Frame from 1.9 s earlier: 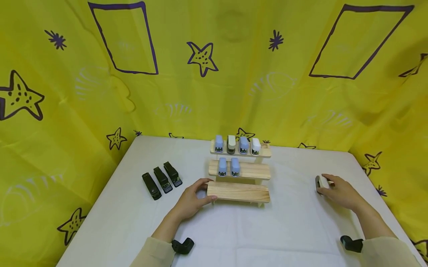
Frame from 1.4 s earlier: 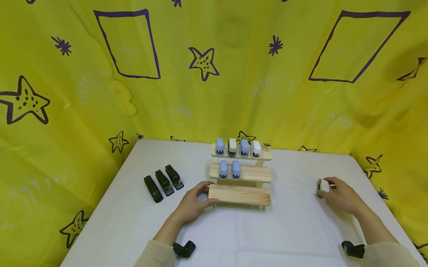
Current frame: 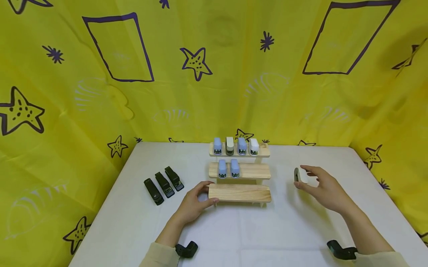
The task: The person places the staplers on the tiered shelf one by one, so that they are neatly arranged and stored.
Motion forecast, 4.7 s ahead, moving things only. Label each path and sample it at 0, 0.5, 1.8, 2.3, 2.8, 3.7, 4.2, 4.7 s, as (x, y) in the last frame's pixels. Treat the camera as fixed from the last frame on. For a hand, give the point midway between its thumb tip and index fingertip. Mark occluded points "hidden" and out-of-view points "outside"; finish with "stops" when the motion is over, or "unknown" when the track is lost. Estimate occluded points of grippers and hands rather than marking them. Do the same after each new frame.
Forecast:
small cream stapler: (300, 176) (293, 175) (261, 170) (254, 169) (251, 168) stops
right hand: (301, 175) (293, 174) (262, 170) (255, 170) (252, 168) (252, 169) (253, 170) (273, 171)

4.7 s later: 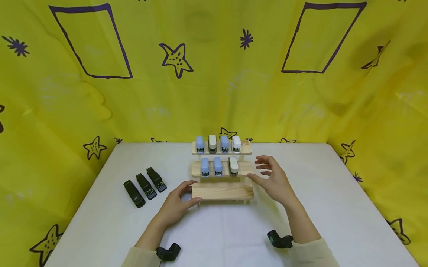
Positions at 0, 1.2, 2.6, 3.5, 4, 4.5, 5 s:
glossy black stapler: (134, 194) (134, 194) (134, 194) (133, 193) (132, 193) (132, 192) (147, 194)
left hand: (203, 191) (203, 191) (155, 180) (138, 192) (136, 193) (136, 190) (152, 191)
right hand: (255, 167) (252, 191) stops

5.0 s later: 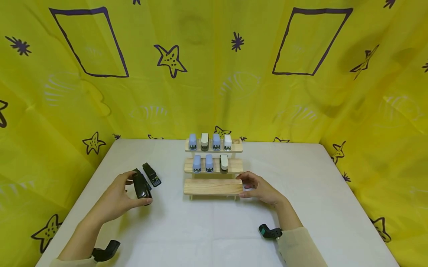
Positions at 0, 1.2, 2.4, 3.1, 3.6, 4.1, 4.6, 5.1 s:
glossy black stapler: (141, 188) (200, 195) (225, 191) (228, 188) stops
left hand: (145, 185) (207, 194) (230, 191) (233, 189) (233, 189) (230, 193) (209, 198) (179, 189)

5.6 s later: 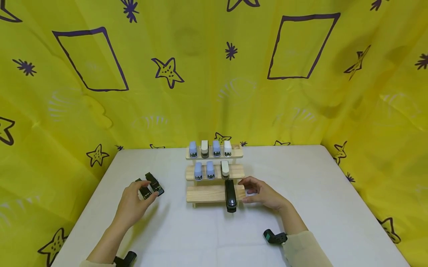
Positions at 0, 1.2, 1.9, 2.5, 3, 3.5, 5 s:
black stapler: (144, 190) (144, 190) (142, 191) (143, 192) (161, 197) (186, 199) (212, 201)
left hand: (156, 189) (146, 186) (143, 186) (145, 186) (164, 191) (191, 195) (219, 196)

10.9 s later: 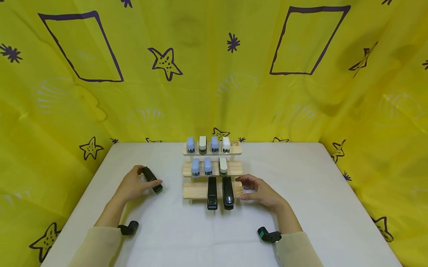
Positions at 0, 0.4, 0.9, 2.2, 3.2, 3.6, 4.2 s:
black stapler: (152, 179) (154, 180) (157, 181) (175, 189) (191, 201) (195, 201) (197, 199)
left hand: (155, 174) (157, 174) (160, 175) (180, 184) (197, 196) (202, 196) (203, 194)

